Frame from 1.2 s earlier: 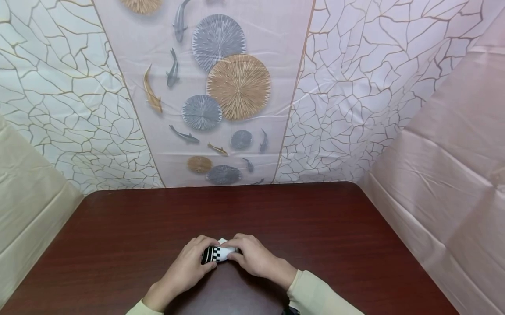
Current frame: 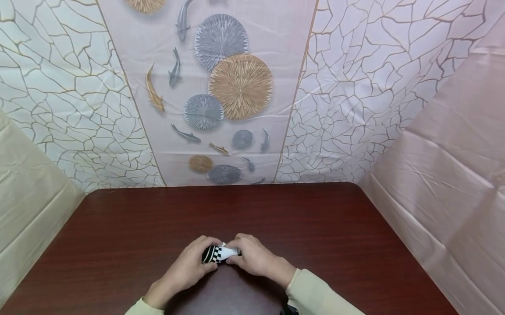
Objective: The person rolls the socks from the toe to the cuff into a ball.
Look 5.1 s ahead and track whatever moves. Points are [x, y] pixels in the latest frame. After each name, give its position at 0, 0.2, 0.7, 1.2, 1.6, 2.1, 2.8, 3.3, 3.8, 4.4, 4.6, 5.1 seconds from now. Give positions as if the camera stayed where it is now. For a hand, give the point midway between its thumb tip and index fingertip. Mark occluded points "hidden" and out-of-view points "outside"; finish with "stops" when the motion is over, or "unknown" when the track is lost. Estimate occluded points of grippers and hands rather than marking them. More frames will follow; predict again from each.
black and white patterned socks: [221, 254] [222, 254] [221, 253] [222, 254] [222, 255] [221, 255] [222, 246] [223, 236] [222, 231] [227, 233] [228, 235] [228, 239]
left hand: [226, 254] [226, 253] [225, 252] [226, 252] [226, 254] [226, 253] [227, 241] [229, 229] [235, 222] [239, 229] [240, 231] [235, 231]
right hand: [230, 256] [230, 256] [231, 253] [231, 253] [231, 254] [230, 254] [230, 252] [229, 242] [233, 237] [243, 220] [242, 223] [240, 226]

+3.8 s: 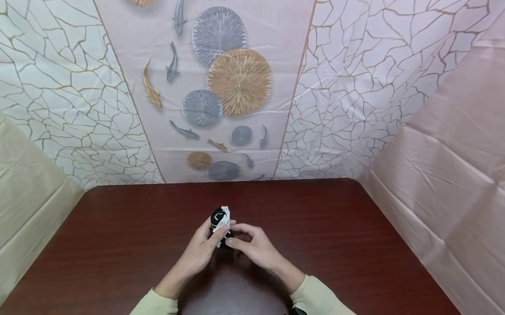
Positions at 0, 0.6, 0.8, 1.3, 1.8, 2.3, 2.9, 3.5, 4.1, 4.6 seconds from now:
black and white patterned socks: [221, 227] [226, 230] [227, 232] [227, 236] [227, 234] [227, 239] [226, 239] [225, 239] [226, 238] [226, 246]
left hand: [234, 219] [238, 225] [239, 228] [234, 228] [233, 223] [240, 232] [239, 234] [234, 237] [231, 240] [231, 245]
right hand: [232, 234] [242, 217] [241, 220] [239, 223] [238, 227] [235, 230] [233, 232] [234, 232] [238, 223] [236, 229]

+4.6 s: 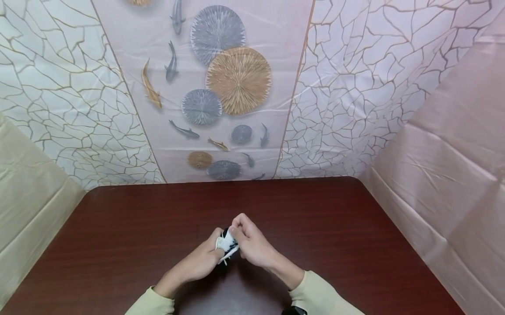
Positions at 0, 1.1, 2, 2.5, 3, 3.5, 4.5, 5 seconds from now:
black and white patterned socks: [226, 245] [231, 253] [231, 252] [235, 250] [226, 240] [224, 238] [222, 242] [222, 229]
right hand: [236, 229] [230, 236] [233, 234] [234, 226] [234, 214] [237, 217] [225, 239] [233, 221]

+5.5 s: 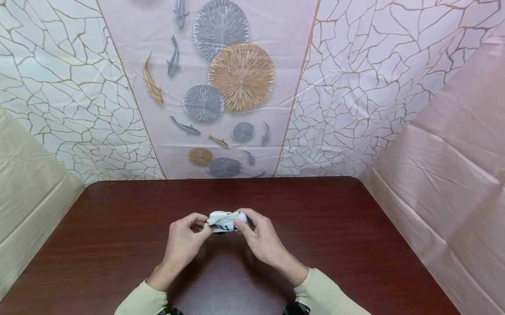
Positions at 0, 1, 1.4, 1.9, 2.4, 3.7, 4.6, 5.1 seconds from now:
black and white patterned socks: [226, 222] [230, 225] [227, 232] [226, 235] [226, 233] [224, 237] [229, 255] [226, 255]
left hand: [216, 224] [219, 223] [217, 226] [215, 226] [216, 222] [219, 224] [226, 239] [224, 239]
right hand: [239, 218] [242, 219] [240, 226] [234, 233] [236, 233] [234, 231] [234, 243] [227, 248]

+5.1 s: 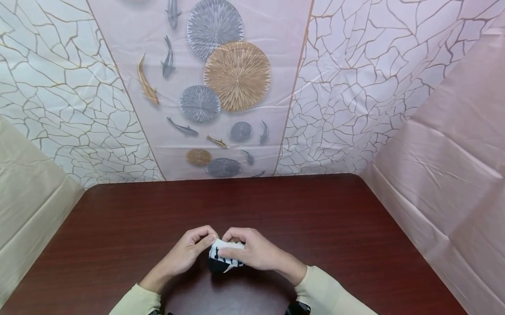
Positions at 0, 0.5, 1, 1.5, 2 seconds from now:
black and white patterned socks: [226, 256] [225, 259] [228, 251] [230, 239] [231, 237]
left hand: [223, 240] [225, 239] [230, 229] stops
right hand: [226, 249] [227, 249] [232, 238] [242, 231] [242, 230]

